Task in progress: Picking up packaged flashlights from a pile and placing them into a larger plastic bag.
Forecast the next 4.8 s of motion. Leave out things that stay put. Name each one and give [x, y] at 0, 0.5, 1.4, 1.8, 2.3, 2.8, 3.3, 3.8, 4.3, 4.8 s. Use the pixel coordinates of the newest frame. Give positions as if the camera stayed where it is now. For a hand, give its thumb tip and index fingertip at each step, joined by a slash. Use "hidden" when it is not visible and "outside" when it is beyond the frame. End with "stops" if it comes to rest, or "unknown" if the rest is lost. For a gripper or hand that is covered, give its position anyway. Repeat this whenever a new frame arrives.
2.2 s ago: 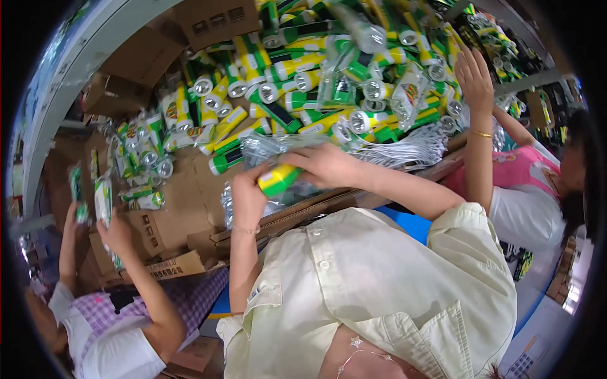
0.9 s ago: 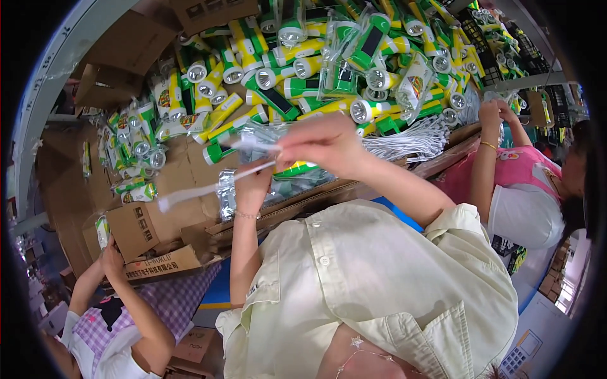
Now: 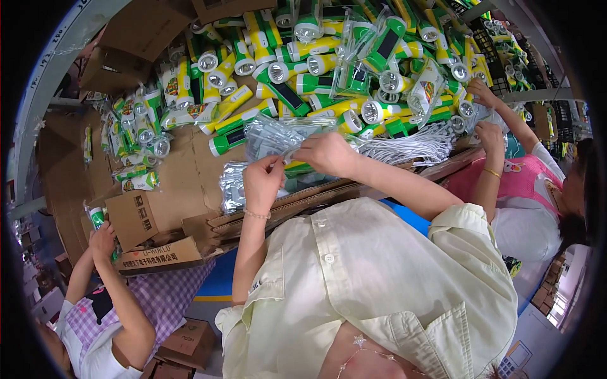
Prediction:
green and yellow flashlight: [298, 169] [318, 158] [120, 174] [131, 168] stops
clear printed plastic bag: [294, 163] [287, 166] [115, 176] [128, 168] stops
stack of clear plastic bags: [280, 135] [280, 135] [280, 135] [280, 135] [276, 141] [285, 113] [303, 101] [315, 96] [347, 115] [392, 127]
stack of clear printed plastic bags: [235, 188] [235, 188] [235, 188] [235, 188] [271, 186] [245, 181] [245, 86] [312, 135] [351, 150] [397, 160]
green solar flashlight: [230, 140] [230, 140] [230, 140] [230, 140] [230, 140] [230, 140] [230, 140] [230, 140] [255, 143] [274, 194]
yellow and green flashlight: [245, 117] [245, 117] [245, 117] [245, 117] [245, 117] [245, 117] [245, 117] [245, 117] [260, 121] [272, 170]
green solar flashlight: [283, 93] [283, 93] [283, 93] [283, 93] [283, 93] [283, 93] [283, 93] [283, 93] [283, 93] [291, 113]
left hand: [284, 159]/[285, 161] [276, 167]/[280, 165] [90, 192]/[91, 193] [231, 159]/[224, 151] [257, 199]/[251, 182] [218, 199]/[212, 177] [213, 136]/[209, 116] [308, 159]/[305, 144] [265, 128]/[242, 102] [299, 102]/[283, 80]
right hand: [309, 159]/[302, 154] [277, 162]/[279, 150] [298, 154]/[299, 132] [300, 165]/[296, 139] [303, 158]/[295, 116] [286, 110]/[264, 64] [278, 85]/[267, 67] [354, 81]/[327, 99] [394, 134]/[362, 114] [435, 145]/[409, 122]

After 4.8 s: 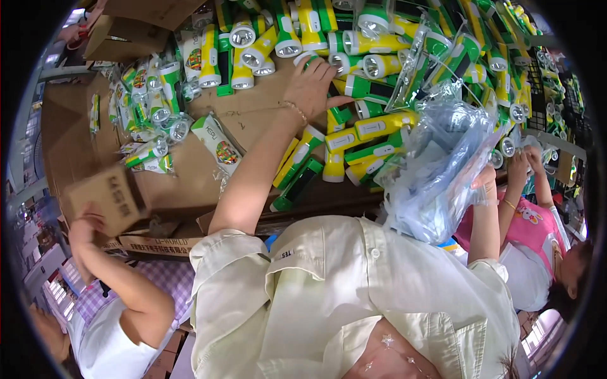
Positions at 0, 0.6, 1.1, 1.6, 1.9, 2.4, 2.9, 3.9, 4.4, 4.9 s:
stack of clear plastic bags: [444, 161] [455, 171] [462, 165] [443, 168] [443, 173] [412, 133] [401, 122] [320, 122] [339, 126] [339, 126]
stack of clear printed plastic bags: [436, 189] [446, 196] [454, 187] [435, 189] [436, 193] [407, 154] [409, 138] [336, 173] [334, 179] [334, 179]
green solar flashlight: [298, 185] [298, 185] [298, 185] [298, 185] [298, 185] [281, 131] [277, 162] [277, 162] hidden hidden
yellow and green flashlight: [299, 156] [299, 156] [299, 156] [299, 156] [299, 156] [298, 132] [293, 148] hidden hidden hidden
clear printed plastic bag: hidden hidden hidden hidden hidden hidden hidden hidden [336, 160] [335, 175]
left hand: [350, 101]/[334, 70] [333, 123]/[317, 102] [339, 139]/[327, 115] [279, 52]/[253, 44] [268, 72]/[260, 64] [278, 164]/[276, 132] [286, 196]/[282, 175] [326, 190]/[310, 140] [307, 156]/[304, 147] [321, 158]/[318, 150]
right hand: [475, 186]/[457, 152] [480, 197]/[470, 159] [485, 194]/[475, 160] [472, 194]/[462, 164] [472, 200]/[463, 164] [461, 149]/[440, 99] [455, 121]/[432, 75] [334, 140]/[328, 87] [361, 160]/[371, 142] [333, 157]/[333, 154]

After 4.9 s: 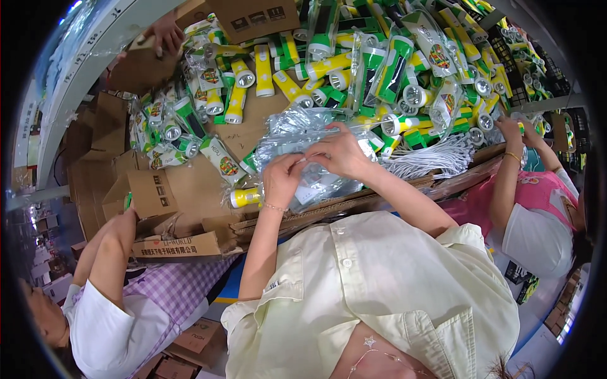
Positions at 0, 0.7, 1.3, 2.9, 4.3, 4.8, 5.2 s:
bunch of bagged flashlights: [382, 71] [382, 71] [382, 71] hidden [336, 64] [225, 115] [161, 137]
clear printed plastic bag: [318, 175] [315, 181] [303, 175] hidden hidden hidden hidden
left hand: [303, 162]/[301, 157] [303, 168]/[300, 165] [289, 170]/[282, 170] [294, 173]/[288, 174] [325, 40]/[305, 26] [217, 110]/[207, 103] [138, 158]/[133, 164]
right hand: [313, 159]/[313, 156] [318, 167]/[312, 164] [330, 172]/[326, 172] [166, 140]/[177, 100] [348, 33]/[346, 44] [229, 106]/[235, 109] [139, 163]/[145, 146]

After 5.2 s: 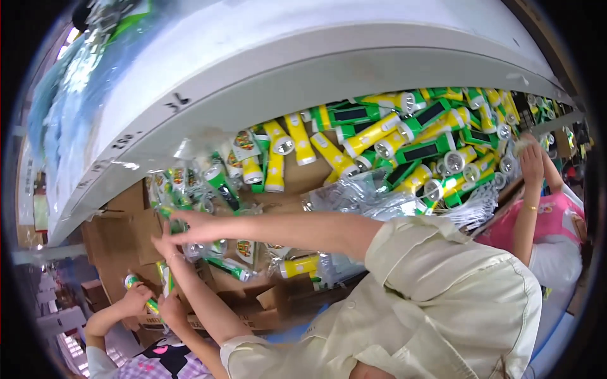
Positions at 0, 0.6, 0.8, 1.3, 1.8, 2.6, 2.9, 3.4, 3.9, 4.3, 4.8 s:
green and yellow flashlight: hidden [430, 123] [430, 123] [430, 123] [430, 123] [430, 123] [416, 130] [423, 174] [374, 226] [368, 238] [380, 229]
clear printed plastic bag: hidden [355, 232] [360, 232] [360, 237] [357, 239] [337, 221] [369, 216] [372, 221] [366, 205] [369, 214] [374, 212]
left hand: [163, 218]/[157, 222] [330, 226]/[317, 214] [338, 234]/[330, 221] [338, 236]/[330, 231] [332, 236]/[328, 233] [282, 248]/[276, 253] [330, 231]/[321, 240] [343, 224]/[336, 226] [344, 235]/[337, 242] [344, 235]/[338, 232] [337, 230]/[330, 228]
right hand: [175, 237]/[177, 213] [364, 222]/[361, 209] [371, 216]/[368, 206] [361, 224]/[362, 222] [354, 235]/[354, 231] [404, 174]/[399, 165] [432, 133]/[428, 113] [406, 202]/[393, 179] [395, 225]/[383, 212] [387, 223]/[378, 214] [394, 160]/[394, 154]

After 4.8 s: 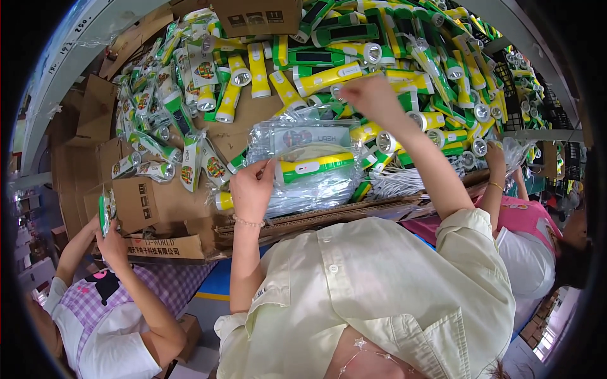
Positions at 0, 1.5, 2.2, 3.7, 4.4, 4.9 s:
green and yellow flashlight: [316, 167] [314, 164] [314, 166] [307, 169] [145, 148] [150, 143]
clear printed plastic bag: [313, 150] [312, 146] [313, 147] [284, 149] [140, 144] [147, 142]
clear printed plastic bag: hidden hidden hidden hidden [294, 146] [301, 159]
left hand: [271, 162]/[266, 161] [284, 175]/[281, 164] [278, 178]/[279, 170] [269, 168]/[265, 168] [110, 166]/[109, 167] [297, 148]/[298, 143]
right hand: [343, 101]/[343, 95] [336, 171]/[336, 169] [339, 171]/[342, 167] [277, 165]/[280, 157] [318, 131]/[321, 124] [322, 156]/[321, 152]

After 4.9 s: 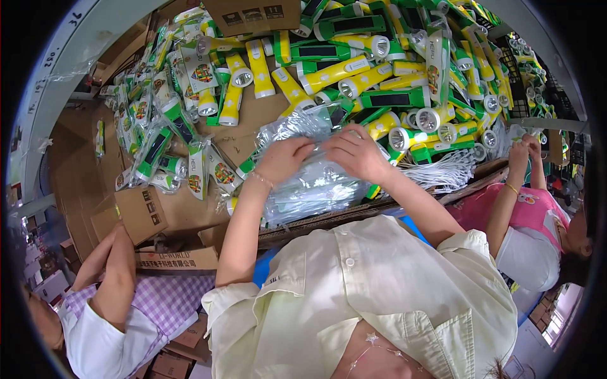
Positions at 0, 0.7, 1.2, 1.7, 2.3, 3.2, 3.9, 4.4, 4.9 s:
green and yellow flashlight: hidden hidden [297, 69] [297, 69] [276, 70] [306, 176] [326, 175] [325, 172] [327, 170]
clear printed plastic bag: [313, 159] [303, 171] [307, 168] [305, 165] [314, 171] [307, 161] [322, 162] [310, 160] [309, 154]
white USB cable: hidden hidden hidden hidden hidden hidden [413, 169] [325, 215] [324, 152]
left hand: [308, 149]/[309, 143] [331, 185]/[326, 176] [309, 188]/[303, 182] [250, 180]/[248, 178] [274, 172]/[269, 174] [291, 174]/[286, 167] [283, 175]/[281, 170] [286, 171]/[281, 169] [296, 169]/[290, 165]
right hand: [335, 157]/[334, 154] [344, 181]/[343, 179] [359, 185]/[345, 183] [355, 147]/[352, 142] [298, 85]/[293, 66] [326, 186]/[323, 176] [423, 167]/[426, 166] [366, 185]/[365, 178] [360, 158]/[358, 153]

